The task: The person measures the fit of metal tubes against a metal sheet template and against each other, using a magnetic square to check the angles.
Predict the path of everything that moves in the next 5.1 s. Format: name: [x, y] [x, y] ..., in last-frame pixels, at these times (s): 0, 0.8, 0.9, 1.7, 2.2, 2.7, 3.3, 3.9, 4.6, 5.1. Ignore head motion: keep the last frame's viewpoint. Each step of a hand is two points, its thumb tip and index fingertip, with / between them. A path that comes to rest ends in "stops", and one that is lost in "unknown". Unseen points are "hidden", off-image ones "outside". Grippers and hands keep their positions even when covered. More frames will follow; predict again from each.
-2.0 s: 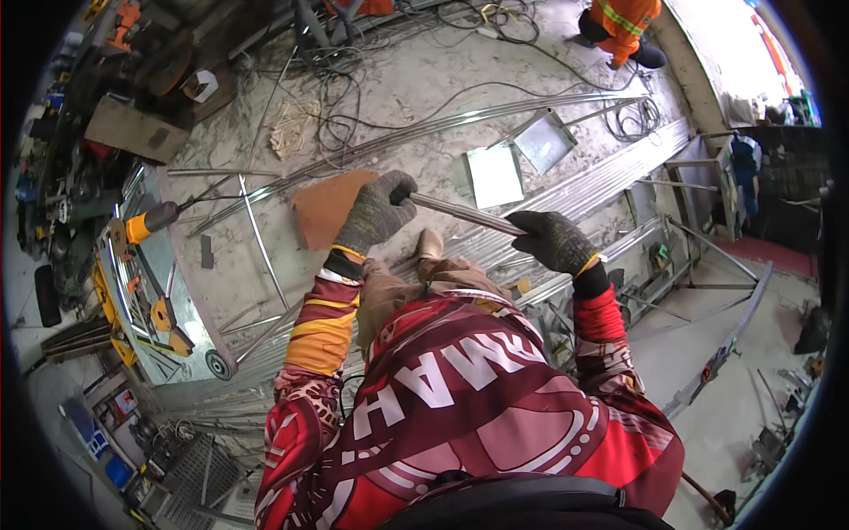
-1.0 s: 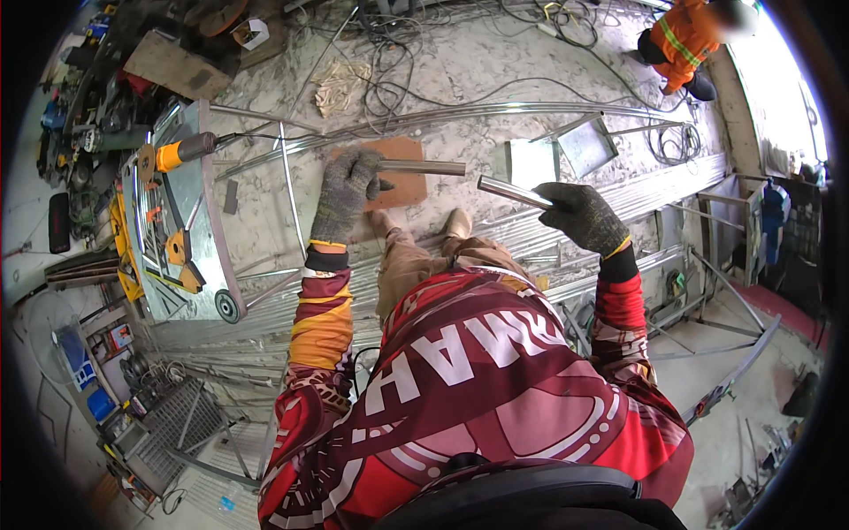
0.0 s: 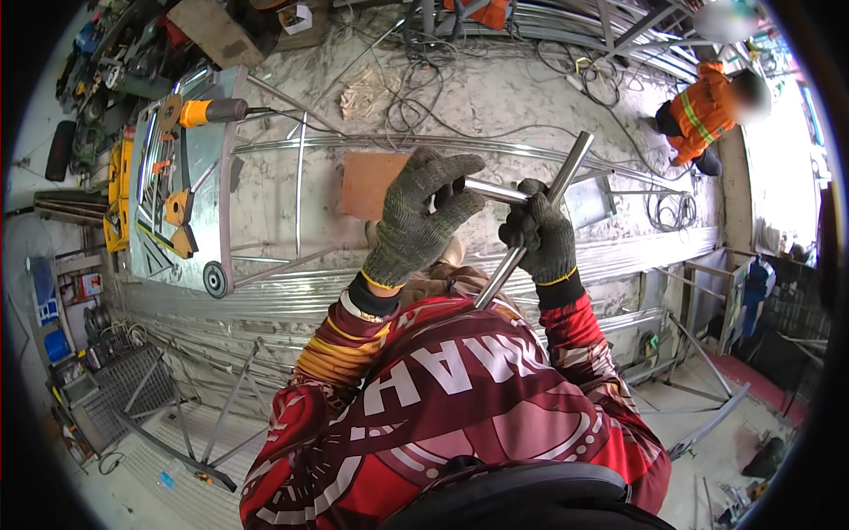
longer, wider steel tube: [536, 219] [512, 205] [499, 218] [397, 184] [276, 179] [251, 178] [253, 180] [228, 180] [221, 183] [218, 187]
shorter, thinner steel tube: [488, 189] [426, 179] [419, 170] [288, 151] [183, 162] [188, 171] hidden hidden hidden hidden
left hand: [478, 204]/[473, 164] [434, 162]/[426, 169] [423, 154]/[419, 159] [280, 145]/[283, 143] [179, 154]/[191, 163] [187, 174]/[200, 176] [172, 183]/[196, 177] [197, 181]/[200, 165] [171, 186]/[186, 173] [190, 198]/[186, 180]
right hand: [543, 197]/[526, 186] [510, 210]/[498, 218] [498, 222]/[492, 233] [387, 195]/[398, 198] [272, 200]/[281, 194] [255, 199]/[258, 192] [274, 213]/[269, 199] [257, 202]/[256, 194] [259, 208]/[266, 205] [248, 204]/[241, 193]

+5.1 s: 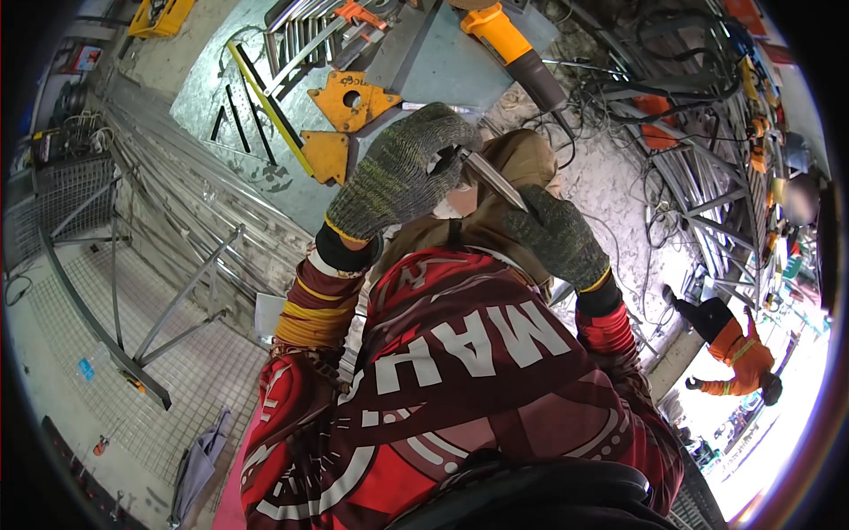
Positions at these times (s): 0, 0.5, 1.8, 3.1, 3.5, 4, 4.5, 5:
longer, wider steel tube: [507, 191] [507, 201] [508, 211] [487, 193] [491, 197] [498, 203] [509, 182] [506, 195]
left hand: [450, 156]/[475, 136] [448, 161]/[457, 152] [451, 174]/[476, 156] [412, 154]/[424, 142] [423, 157]/[437, 142] [426, 174]/[458, 144] [431, 190]/[445, 140] [455, 174]/[463, 146]
right hand: [515, 235]/[506, 207] [515, 236]/[510, 190] [518, 250]/[511, 228] [505, 223]/[502, 187] [502, 224]/[499, 189] [505, 224]/[502, 188] [518, 217]/[513, 176] [518, 230]/[507, 188]

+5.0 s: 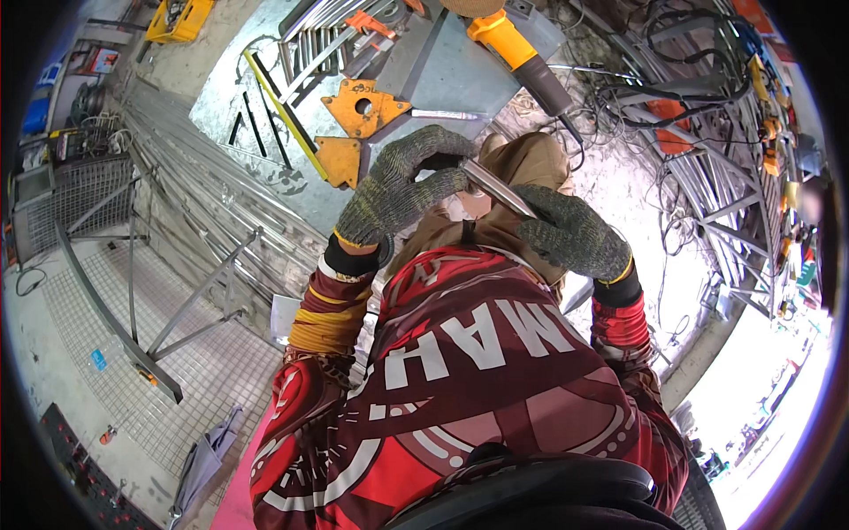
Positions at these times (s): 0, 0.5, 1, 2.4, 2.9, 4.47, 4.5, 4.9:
longer, wider steel tube: [511, 199] [506, 192] [506, 215] [523, 150] [492, 149] [492, 168] [489, 169] [455, 153]
left hand: [460, 178]/[468, 151] [464, 179]/[466, 148] [490, 190]/[489, 172] [499, 186]/[518, 155] [492, 154]/[496, 116] [478, 186]/[485, 148] [476, 189]/[485, 150] [454, 184]/[462, 142]
right hand: [523, 233]/[514, 192] [521, 225]/[513, 195] [510, 212]/[509, 186] [562, 135]/[563, 108] [556, 136]/[558, 105] [516, 153]/[512, 142] [514, 154]/[509, 143] [497, 134]/[483, 110]

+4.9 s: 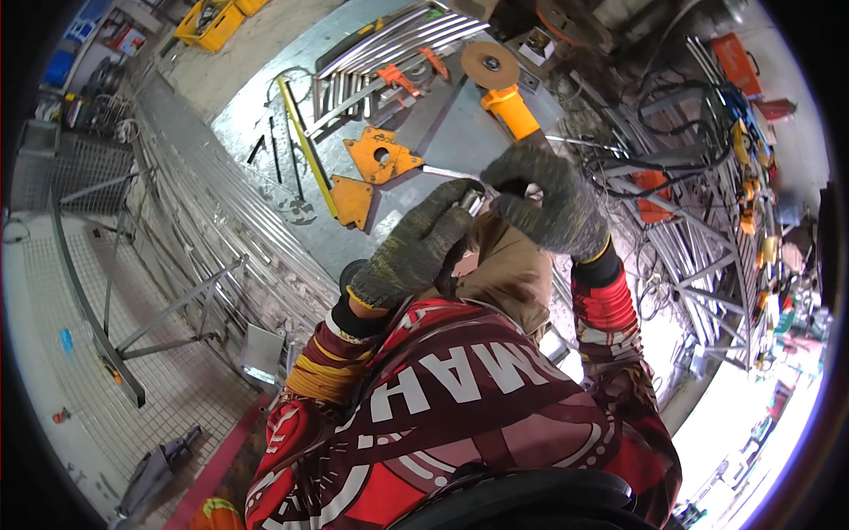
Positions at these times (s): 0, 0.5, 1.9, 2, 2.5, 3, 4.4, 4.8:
longer, wider steel tube: [466, 209] [446, 202] [464, 235] [471, 240] [468, 248] [460, 221] [458, 199] [432, 186]
left hand: [461, 237]/[473, 201] [456, 234]/[453, 192] [461, 262]/[468, 229] [468, 260]/[474, 230] [458, 269]/[470, 246] [456, 233]/[460, 213] [453, 232]/[459, 194] [437, 153]/[446, 135]
right hand: [507, 197]/[500, 175] [465, 200]/[464, 193] [483, 240]/[487, 235] [494, 243]/[497, 235] [487, 242]/[490, 234] [475, 225]/[480, 220] [561, 195]/[556, 195] [441, 237]/[432, 206]

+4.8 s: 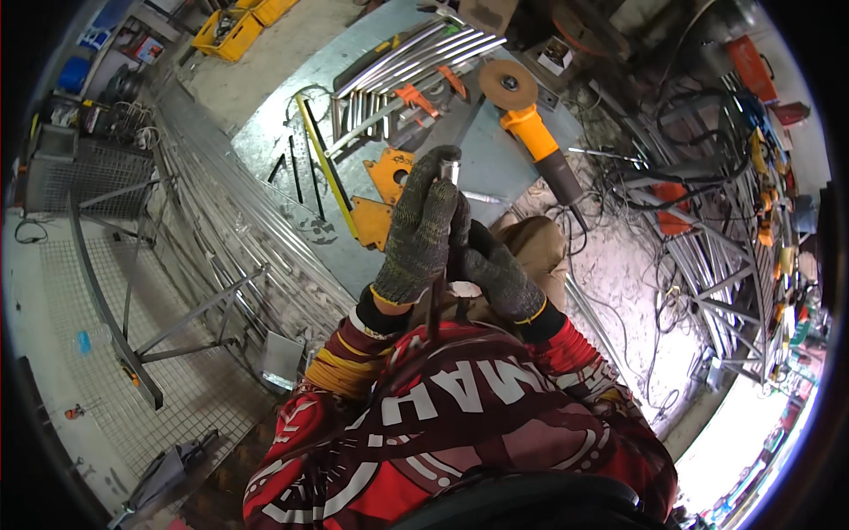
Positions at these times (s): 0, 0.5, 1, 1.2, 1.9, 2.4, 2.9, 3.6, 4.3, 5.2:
longer, wider steel tube: [446, 212] [492, 213] [499, 242] [504, 243] [512, 243] [520, 243] [527, 241] [519, 249] [519, 250] [514, 255]
left hand: [449, 181]/[458, 161] [453, 188]/[439, 146] [458, 215]/[458, 189] [453, 214]/[453, 199] [421, 200]/[419, 195] [415, 195]/[424, 197] [450, 224]/[445, 207] [445, 217]/[441, 213] [448, 224]/[442, 217] [435, 227]/[431, 221]
right hand: [455, 261]/[446, 229] [495, 252]/[491, 225] [510, 270]/[510, 237] [516, 270]/[516, 236] [545, 275]/[543, 242] [548, 272]/[546, 242] [547, 270]/[545, 236] [540, 275]/[536, 235] [542, 280]/[538, 245] [537, 280]/[533, 248]

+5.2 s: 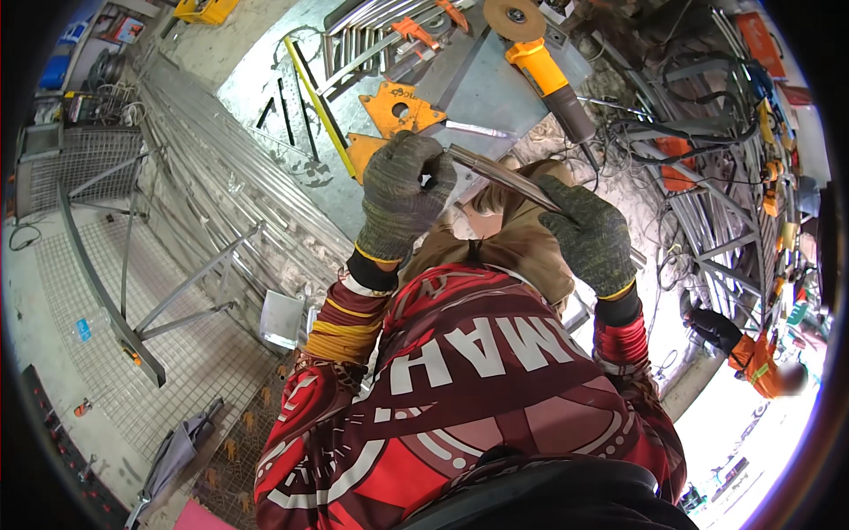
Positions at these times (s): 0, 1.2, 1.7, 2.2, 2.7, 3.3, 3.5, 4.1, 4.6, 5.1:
longer, wider steel tube: [528, 189] [524, 201] [527, 199] [527, 188] [531, 183] [538, 180] [567, 166] [498, 171] [502, 153] [508, 130]
shorter, thinner steel tube: hidden hidden hidden hidden hidden [411, 176] [389, 165] [380, 161] [379, 197] [375, 196]
left hand: [442, 158]/[437, 151] [448, 177]/[445, 162] [452, 179]/[461, 177] [457, 178]/[474, 173] [453, 189]/[455, 162] [391, 179]/[390, 152] [346, 165]/[359, 162] [350, 176]/[355, 164] [374, 214]/[361, 199] [372, 230]/[363, 224]
right hand: [551, 218]/[547, 184] [548, 228]/[545, 196] [554, 220]/[548, 194] [558, 208]/[542, 170] [566, 203]/[538, 160] [582, 203]/[561, 157] [595, 197]/[580, 151] [510, 192]/[509, 166] [515, 182]/[516, 156] [507, 156]/[515, 134]

